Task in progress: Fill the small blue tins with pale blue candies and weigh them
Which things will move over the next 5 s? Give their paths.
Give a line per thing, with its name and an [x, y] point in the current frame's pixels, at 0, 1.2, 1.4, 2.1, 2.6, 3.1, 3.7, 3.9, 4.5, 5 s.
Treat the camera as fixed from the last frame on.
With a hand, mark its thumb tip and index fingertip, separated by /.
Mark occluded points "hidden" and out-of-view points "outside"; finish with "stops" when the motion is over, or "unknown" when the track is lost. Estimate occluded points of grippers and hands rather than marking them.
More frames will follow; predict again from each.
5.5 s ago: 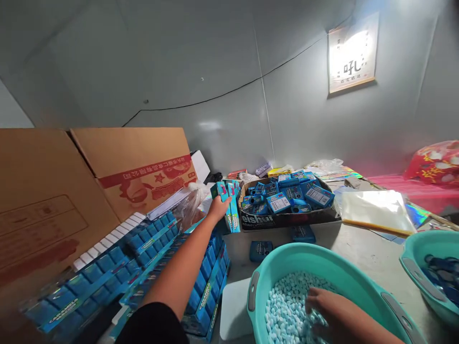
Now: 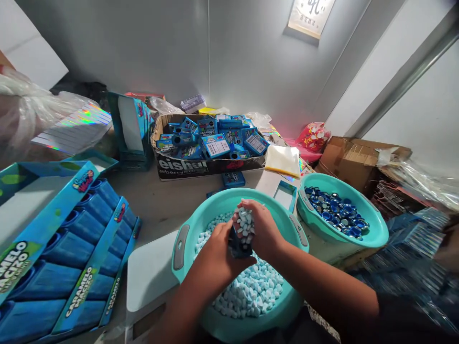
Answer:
small blue tin: [240, 241] [229, 235] [231, 233] [232, 242] [231, 237] [228, 232] [214, 216] [216, 215] [215, 215] [236, 237]
handful of pale blue candies: hidden hidden hidden hidden hidden hidden hidden hidden [233, 272] [264, 223]
left hand: [252, 258]/[243, 222] [241, 245]/[228, 215] [241, 243]/[229, 215] [240, 250]/[235, 228] [241, 249]/[233, 231] [239, 242]/[226, 234] [230, 223]/[207, 203] [232, 221]/[211, 206] [231, 220]/[213, 209] [252, 253]/[240, 226]
right hand: [243, 201]/[241, 208] [243, 262]/[243, 233] [247, 306]/[243, 246] [234, 231]/[228, 232] [237, 233]/[229, 231] [243, 243]/[242, 232] [224, 241]/[221, 226] [207, 253]/[203, 251] [223, 245]/[211, 264] [262, 202]/[256, 204]

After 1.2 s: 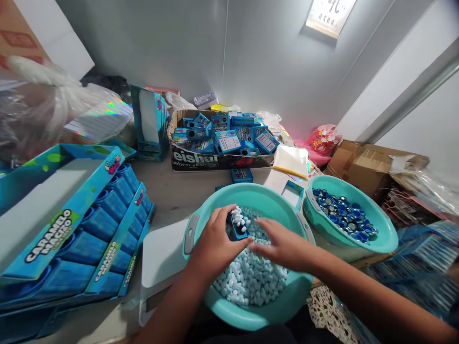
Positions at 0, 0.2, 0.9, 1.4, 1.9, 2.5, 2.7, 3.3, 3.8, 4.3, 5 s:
small blue tin: [237, 226] [240, 224] [239, 233] [239, 228] [236, 223] [224, 206] [226, 205] [225, 206] [244, 228] [245, 233] [242, 235]
handful of pale blue candies: hidden hidden hidden hidden hidden hidden hidden [239, 261] [272, 216] [264, 221] [252, 228]
left hand: [248, 236]/[237, 207] [248, 234]/[238, 207] [247, 241]/[243, 220] [248, 240]/[241, 223] [246, 234]/[235, 225] [239, 215]/[218, 194] [241, 213]/[221, 197] [240, 212]/[223, 200] [258, 244]/[248, 219] [259, 253]/[253, 223] [259, 250]/[258, 226]
right hand: [250, 252]/[250, 226] [251, 294]/[249, 239] [242, 222]/[236, 223] [245, 225]/[238, 222] [249, 236]/[248, 226] [231, 233]/[228, 219] [215, 241]/[211, 240] [231, 235]/[219, 251] [271, 197]/[265, 199] unknown

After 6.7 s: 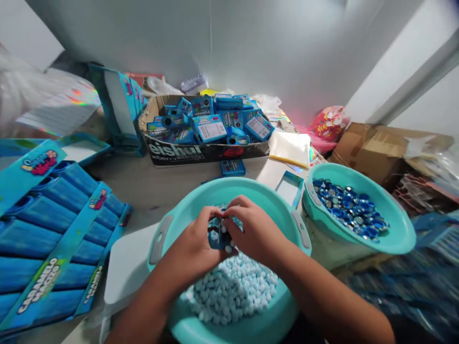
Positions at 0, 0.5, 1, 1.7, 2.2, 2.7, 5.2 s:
small blue tin: [219, 234] [215, 233] [217, 231] [218, 231] [215, 225] [212, 219] [220, 220]
left hand: [231, 245]/[224, 212] [232, 244]/[222, 204] [231, 245]/[218, 200] [233, 243]/[224, 203] [232, 235]/[209, 192] [228, 229]/[206, 189] [232, 233]/[214, 191]
right hand: [224, 216]/[219, 222] [221, 228]/[218, 239] [228, 227]/[211, 231] [235, 230]/[218, 223] [237, 222]/[231, 209] [242, 252]/[234, 249] [339, 222]/[324, 211]

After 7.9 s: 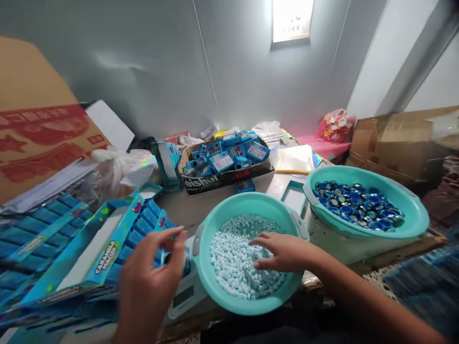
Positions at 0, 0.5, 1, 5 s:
right hand: [255, 269]/[248, 248] [266, 269]/[255, 268] [261, 259]/[256, 264] [224, 271]/[224, 250]

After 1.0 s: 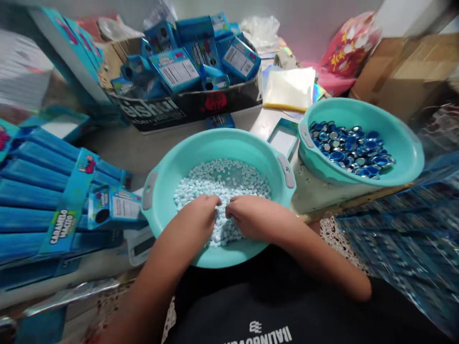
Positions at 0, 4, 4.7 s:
left hand: [214, 209]/[219, 207] [195, 165]/[174, 141] [177, 162]/[145, 143]
right hand: [236, 216]/[230, 219] [192, 228]/[193, 206] [206, 196]/[216, 179]

